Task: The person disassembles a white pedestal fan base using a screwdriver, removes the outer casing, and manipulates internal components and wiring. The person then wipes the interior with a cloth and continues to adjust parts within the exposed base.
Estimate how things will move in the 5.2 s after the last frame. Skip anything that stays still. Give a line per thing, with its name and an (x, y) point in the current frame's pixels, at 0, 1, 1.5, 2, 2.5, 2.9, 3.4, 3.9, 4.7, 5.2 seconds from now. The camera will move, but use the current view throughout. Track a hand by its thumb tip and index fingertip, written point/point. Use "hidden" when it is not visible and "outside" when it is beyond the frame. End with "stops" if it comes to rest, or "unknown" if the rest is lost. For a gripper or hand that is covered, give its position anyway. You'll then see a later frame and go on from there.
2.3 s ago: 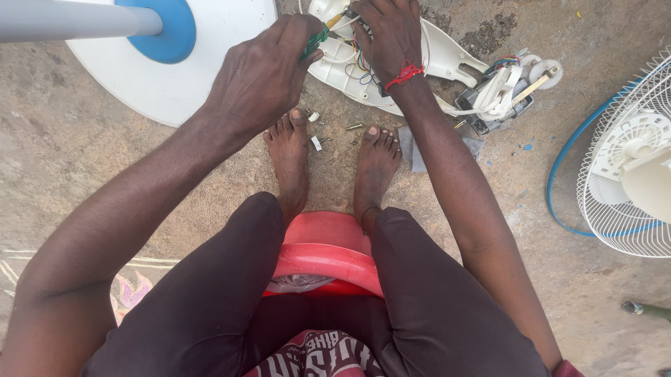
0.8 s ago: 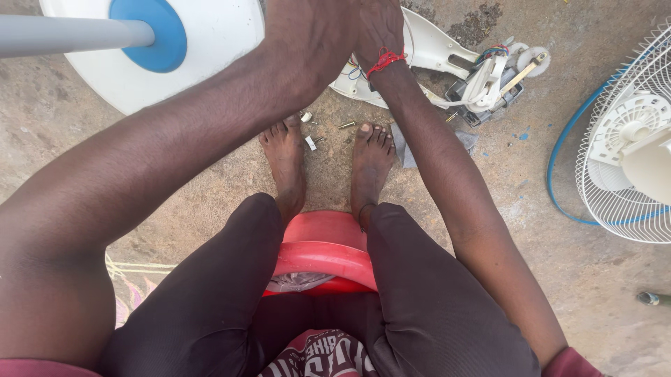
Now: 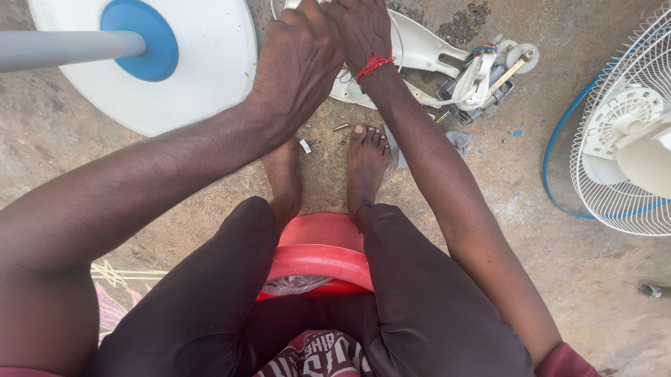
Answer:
left hand: (309, 40)/(294, 47) (309, 47)/(287, 54) (312, 27)/(306, 9) (315, 44)/(294, 61) (307, 38)/(292, 43) (309, 62)/(301, 34) (303, 50)/(284, 60) (307, 40)/(287, 46) (301, 38)/(286, 32) (291, 44)/(280, 28)
right hand: (327, 23)/(326, 13) (323, 22)/(325, 11) (324, 25)/(329, 14) (327, 23)/(325, 8) (318, 33)/(325, 14) (322, 29)/(325, 15) (325, 26)/(322, 7) (325, 26)/(322, 5) (357, 59)/(370, 47) (364, 45)/(369, 24)

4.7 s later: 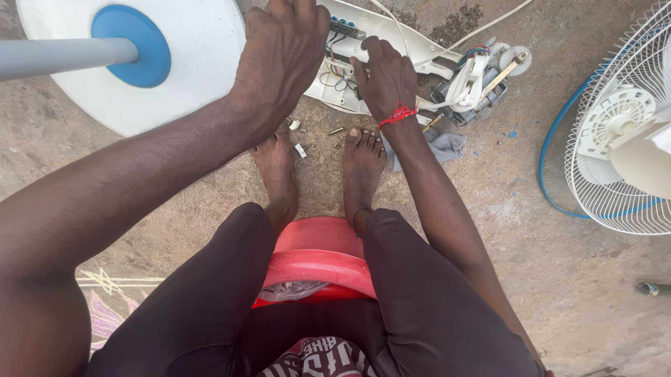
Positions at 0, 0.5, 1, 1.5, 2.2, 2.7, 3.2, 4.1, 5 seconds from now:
left hand: (295, 40)/(280, 34) (286, 45)/(275, 30) (286, 47)/(272, 35) (289, 40)/(270, 38) (298, 39)/(292, 19) (294, 33)/(287, 23) (297, 35)/(296, 16) (246, 23)/(221, 29) (219, 63)/(205, 66)
right hand: (352, 60)/(365, 49) (359, 47)/(363, 26) (355, 48)/(364, 24) (320, 37)/(318, 14) (317, 26)/(319, 18) (317, 28)/(322, 23) (318, 28)/(322, 20) (313, 18)/(318, 7) (371, 15)/(373, 4)

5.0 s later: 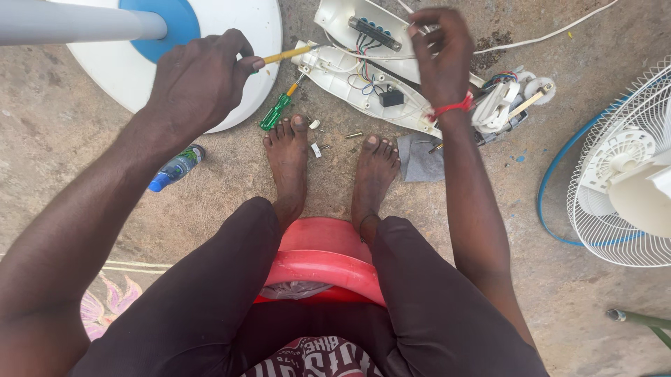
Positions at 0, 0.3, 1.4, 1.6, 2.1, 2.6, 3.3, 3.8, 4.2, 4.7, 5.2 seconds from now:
long screwdriver with green handle and yellow shaft: (275, 59) (281, 62) (331, 72) (363, 62) (377, 61) (381, 60) hidden hidden hidden hidden hidden
left hand: (259, 59)/(243, 59) (253, 77)/(257, 73) (313, 93)/(306, 74) (331, 86)/(334, 68) (342, 86)/(349, 69) (344, 79)/(352, 64) (391, 73)/(389, 56) (408, 64)/(399, 56) (433, 59)/(422, 46) (427, 51)/(435, 32) (412, 67)/(416, 36)
right hand: (412, 33)/(415, 22) (357, 89)/(358, 79) (404, 56)/(404, 43) (392, 57)/(398, 43) (387, 59)/(394, 44) (386, 58)/(393, 42) (390, 50)/(401, 46) (390, 54)/(401, 54) (395, 51)/(407, 44) (392, 56)/(402, 43) (387, 60)/(398, 47)

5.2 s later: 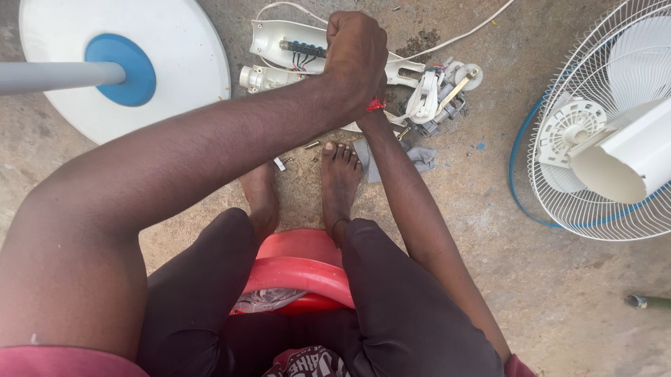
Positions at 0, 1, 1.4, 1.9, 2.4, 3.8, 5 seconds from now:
left hand: (340, 72)/(333, 43) (322, 58)/(325, 40) (352, 60)/(348, 55) (359, 59)/(340, 37) (346, 63)/(340, 38) (333, 77)/(316, 70) (206, 71)/(212, 51)
right hand: (326, 70)/(334, 56) (328, 74)/(338, 62) (336, 69)/(347, 59) (339, 61)/(347, 58) (339, 65)/(347, 67) (332, 66)/(345, 52) (329, 63)/(329, 58)

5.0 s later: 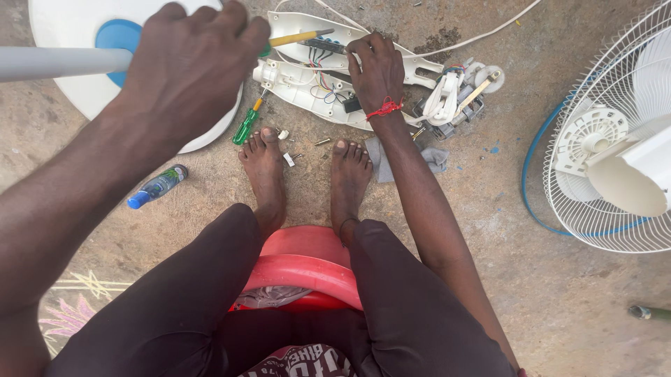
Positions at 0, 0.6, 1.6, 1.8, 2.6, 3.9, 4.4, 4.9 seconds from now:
long screwdriver with green handle and yellow shaft: (283, 40) (259, 38) (285, 64) (282, 73) (256, 74) (257, 94) (267, 58) (287, 41)
left hand: (232, 59)/(239, 39) (246, 70)/(240, 45) (298, 118)/(287, 99) (293, 122)/(284, 102) (267, 122)/(260, 106) (252, 117)/(259, 113) (281, 85)/(281, 69) (298, 68)/(299, 44)
right hand: (349, 58)/(350, 52) (340, 81)/(354, 56) (317, 118)/(319, 104) (401, 38)/(405, 25) outside (452, 3)/outside (358, 70)/(360, 51) (357, 65)/(358, 53)

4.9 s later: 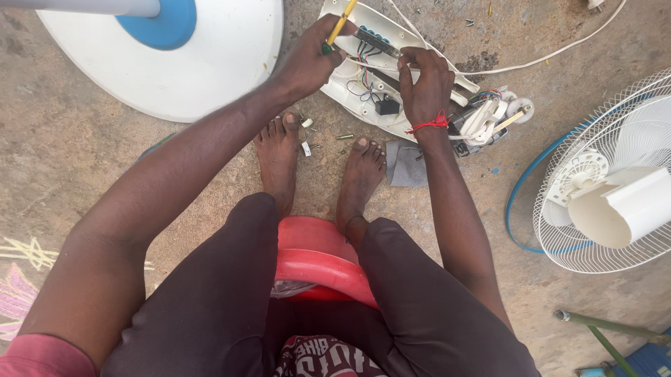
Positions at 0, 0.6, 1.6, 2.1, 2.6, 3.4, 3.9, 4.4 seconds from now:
long screwdriver with green handle and yellow shaft: (340, 23) (335, 26) (329, 55) (320, 48) (312, 65) (347, 96) hidden hidden
white fan casing half with button holes: (395, 44) (398, 42) (404, 54) stops
switch assembly with blue buttons: (377, 42) (376, 45) (356, 94) (349, 69) (367, 51) stops
white power cord: (491, 71) (491, 71) (491, 71) (491, 71) (479, 86) (491, 67) stops
left hand: (344, 54)/(351, 30) (338, 60)/(345, 37) (334, 97)/(332, 77) (328, 82)/(324, 66) (313, 88)/(313, 79) (308, 114)/(324, 91) (330, 122)/(344, 97) (362, 117)/(377, 102)
right hand: (401, 65)/(404, 52) (397, 68)/(405, 63) (378, 114)/(381, 110) (385, 117)/(388, 99) (406, 90)/(400, 81) (380, 127)/(391, 109) (377, 142)/(392, 117) (381, 125)/(390, 103)

